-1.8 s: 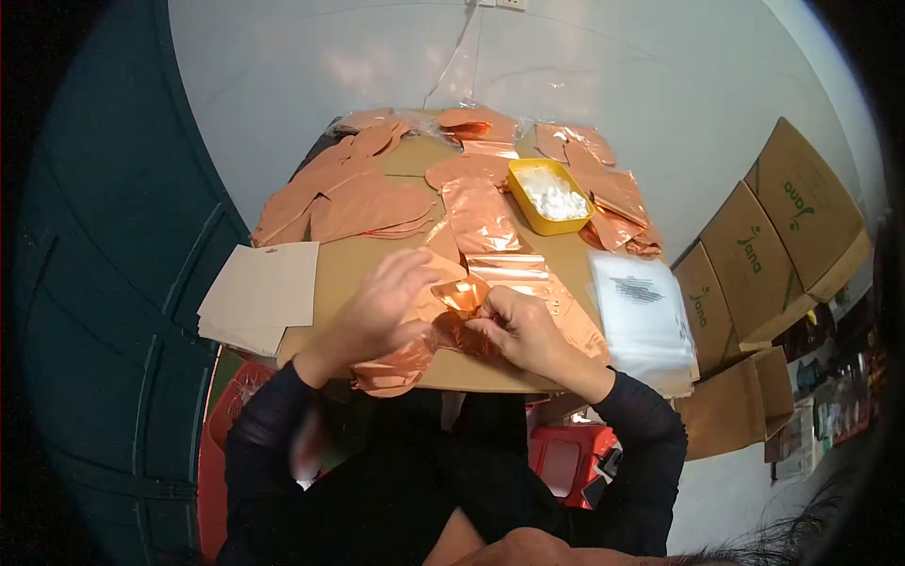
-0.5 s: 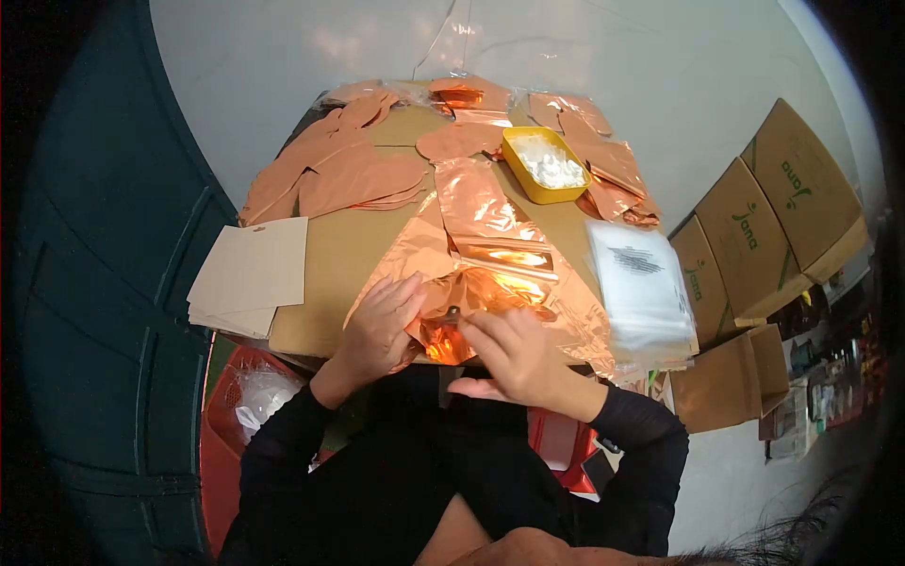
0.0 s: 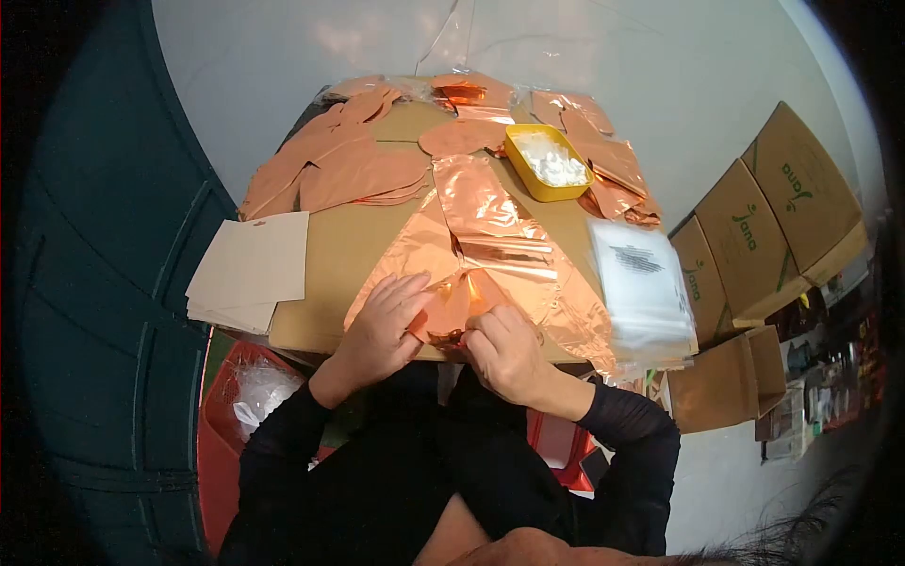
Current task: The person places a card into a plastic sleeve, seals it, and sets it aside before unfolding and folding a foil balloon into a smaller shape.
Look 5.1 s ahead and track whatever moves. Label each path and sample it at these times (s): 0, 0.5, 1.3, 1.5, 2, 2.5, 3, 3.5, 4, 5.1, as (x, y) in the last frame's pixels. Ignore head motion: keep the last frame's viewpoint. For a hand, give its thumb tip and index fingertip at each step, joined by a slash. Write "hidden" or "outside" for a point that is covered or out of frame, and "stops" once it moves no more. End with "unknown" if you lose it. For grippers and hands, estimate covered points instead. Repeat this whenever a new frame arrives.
left hand: (419, 327)/(429, 298) (397, 342)/(397, 330) (440, 374)/(460, 326) (437, 366)/(452, 333) (426, 368)/(442, 335) (424, 366)/(444, 331) (423, 368)/(443, 333) (420, 369)/(444, 334) (418, 370)/(438, 335) (414, 369)/(435, 335)
right hand: (471, 351)/(472, 341) (521, 328)/(529, 297) (550, 326)/(560, 296) stops

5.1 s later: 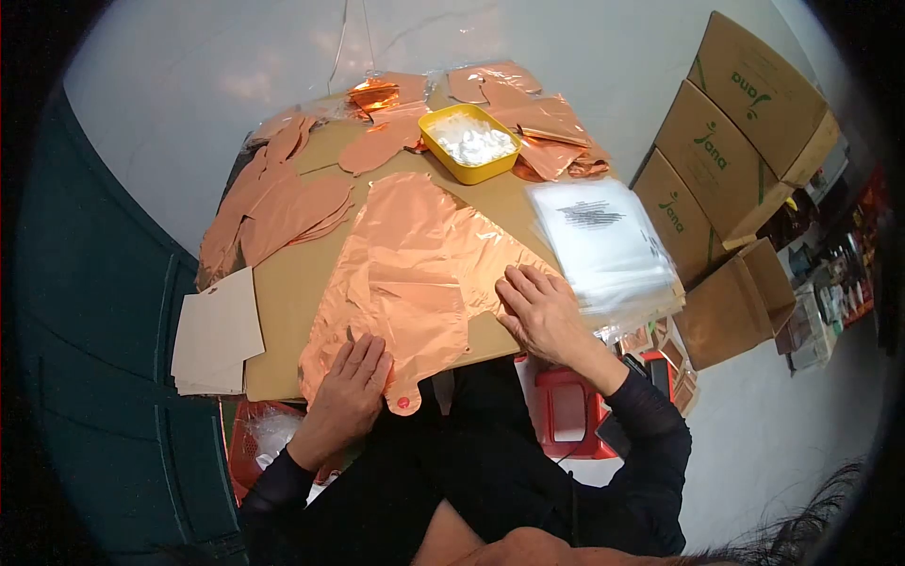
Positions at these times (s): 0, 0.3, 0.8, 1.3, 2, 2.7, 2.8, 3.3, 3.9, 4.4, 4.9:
copper foil balloon: (554, 132) (554, 132) (554, 132) (554, 132) (554, 132) (554, 132) (554, 132) (549, 128) (530, 111) (511, 76) (551, 97)
left hand: (376, 393)/(385, 356) (376, 390)/(388, 354) (378, 390)/(389, 353) (378, 408)/(386, 350) (404, 260)/(408, 242) (422, 247)/(419, 243) (410, 272)/(415, 245) (408, 287)/(415, 242) stops

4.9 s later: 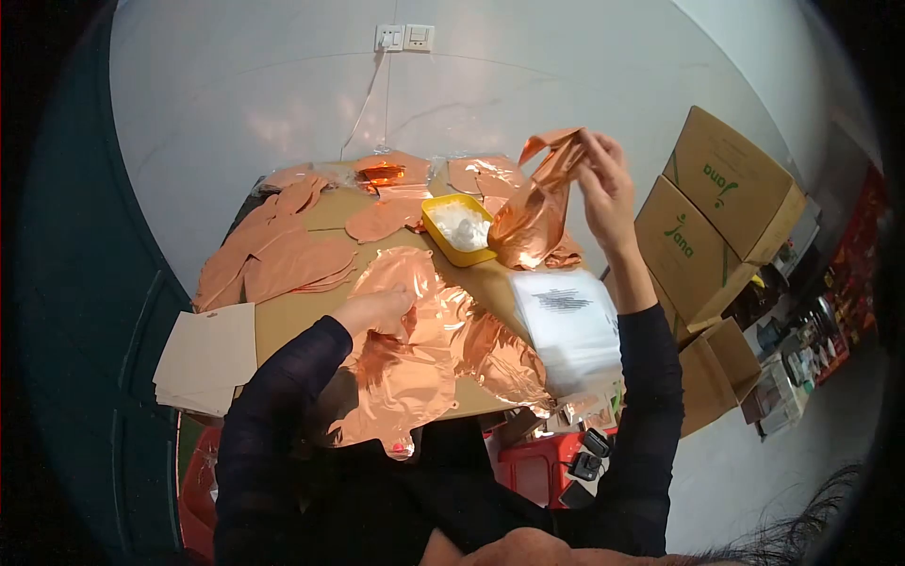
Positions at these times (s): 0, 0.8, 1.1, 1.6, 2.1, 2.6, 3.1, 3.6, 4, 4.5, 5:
copper foil balloon: (413, 351) (415, 388) (415, 388) (415, 388) (415, 388) hidden hidden hidden hidden hidden hidden
copper foil balloon: (540, 201) (453, 282) (444, 277) (469, 200) (504, 251) (395, 328) (392, 338) (405, 341) (404, 342) (388, 337) (369, 349)
left hand: (400, 344)/(408, 306) (425, 252)/(445, 234) (421, 257)/(454, 227) (413, 277)/(421, 244) (378, 385)/(382, 380) (347, 399)/(348, 397) (341, 393)/(338, 397) (347, 392)/(343, 394) (345, 389)/(344, 388) (350, 395)/(347, 392) (270, 404)/(278, 427)
right hand: (581, 166)/(581, 130) (491, 381)/(480, 365) (549, 226)/(481, 238) (567, 145)/(535, 127) (649, 154)/(623, 125) (435, 208)/(430, 222) (502, 279)/(489, 275) (508, 317)/(493, 317) (485, 336)/(474, 335) (419, 388)/(420, 339) (412, 412)/(404, 363)

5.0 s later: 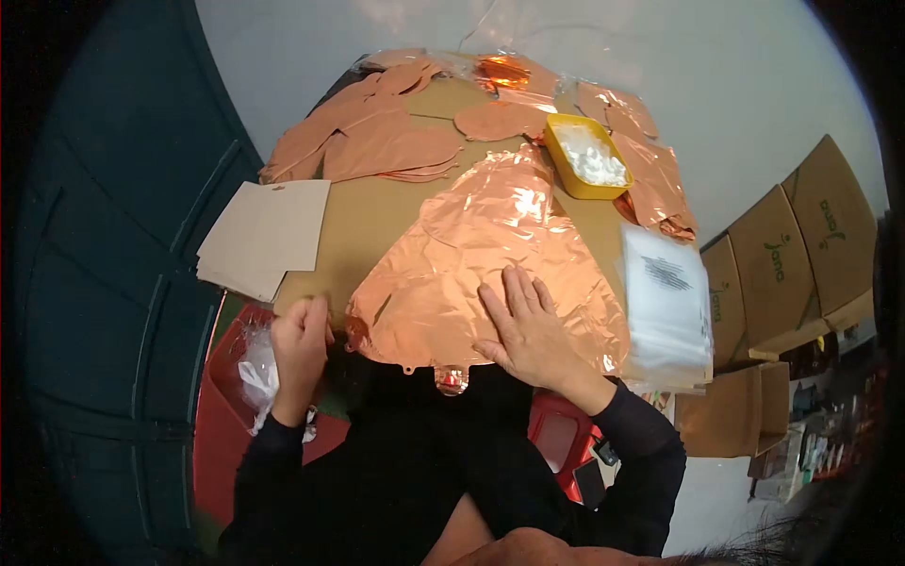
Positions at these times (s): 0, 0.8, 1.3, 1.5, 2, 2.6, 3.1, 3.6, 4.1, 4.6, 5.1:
copper foil balloon: (460, 269) (477, 274) (480, 273) (482, 275) (487, 262) (489, 249) (491, 248) (494, 248) (491, 251) (491, 250) (499, 246)
left hand: (320, 301)/(323, 328) (394, 343)/(396, 354) (390, 340)/(389, 368) (387, 346)/(373, 362) (402, 339)/(402, 330) (425, 326)/(456, 299) (428, 322)/(456, 289) (426, 316)/(454, 274) (414, 279)/(448, 251) (444, 286)/(442, 287) (441, 299)/(458, 275)

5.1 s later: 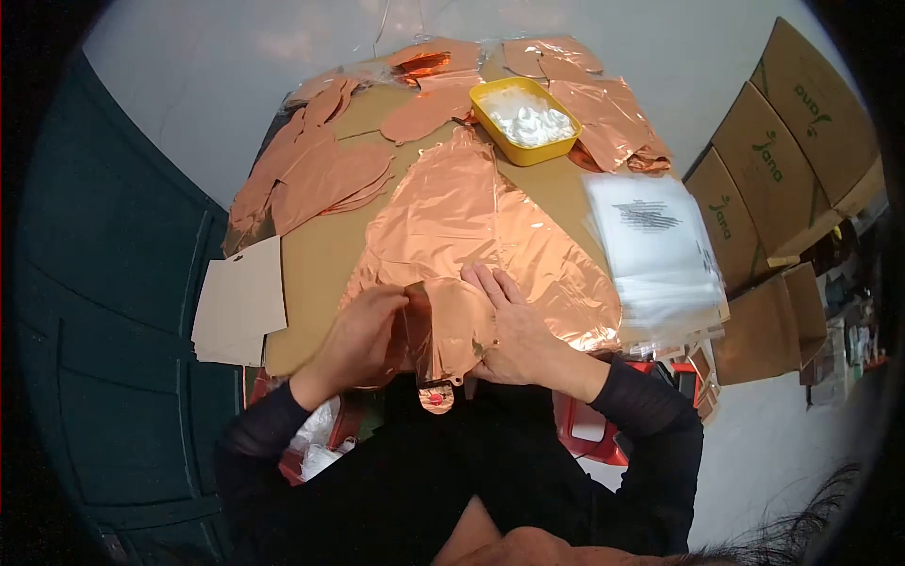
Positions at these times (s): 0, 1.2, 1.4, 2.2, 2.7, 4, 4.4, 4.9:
left hand: (395, 325)/(405, 297) (438, 384)/(428, 316) (438, 386)/(428, 316) (349, 300)/(335, 297) (357, 295)/(344, 304) (423, 278)/(396, 274) (368, 300)/(360, 298) (396, 338)/(386, 305)
right hand: (460, 363)/(452, 297) (527, 280)/(526, 233) (471, 303)/(475, 244) (446, 330)/(447, 268) stops

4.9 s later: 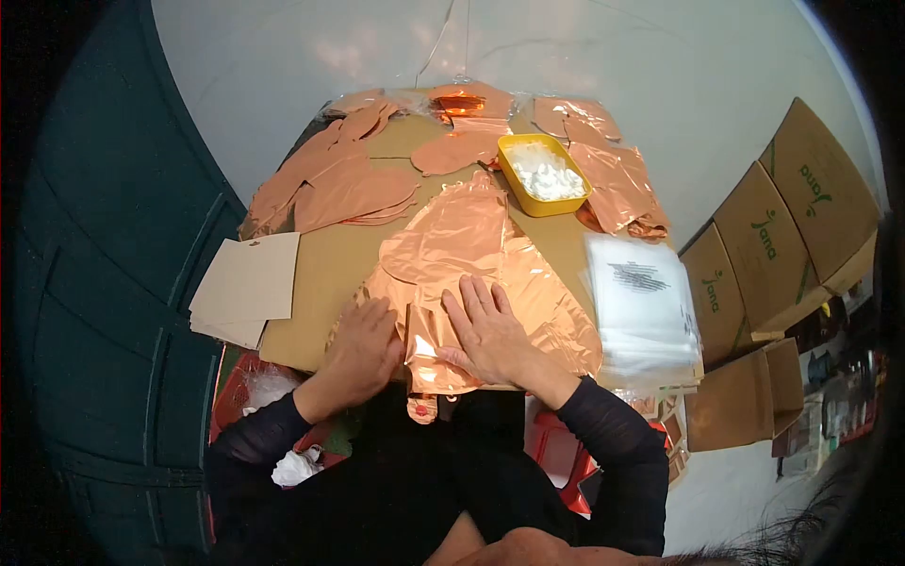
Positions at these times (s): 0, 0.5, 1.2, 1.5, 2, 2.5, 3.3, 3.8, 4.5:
left hand: (396, 347)/(392, 315) (414, 366)/(409, 318) (420, 370)/(413, 325) (423, 375)/(414, 328) (425, 377)/(421, 327) (427, 372)/(426, 330) (356, 308)/(349, 304) (358, 306)/(347, 306) (354, 310)/(342, 318)

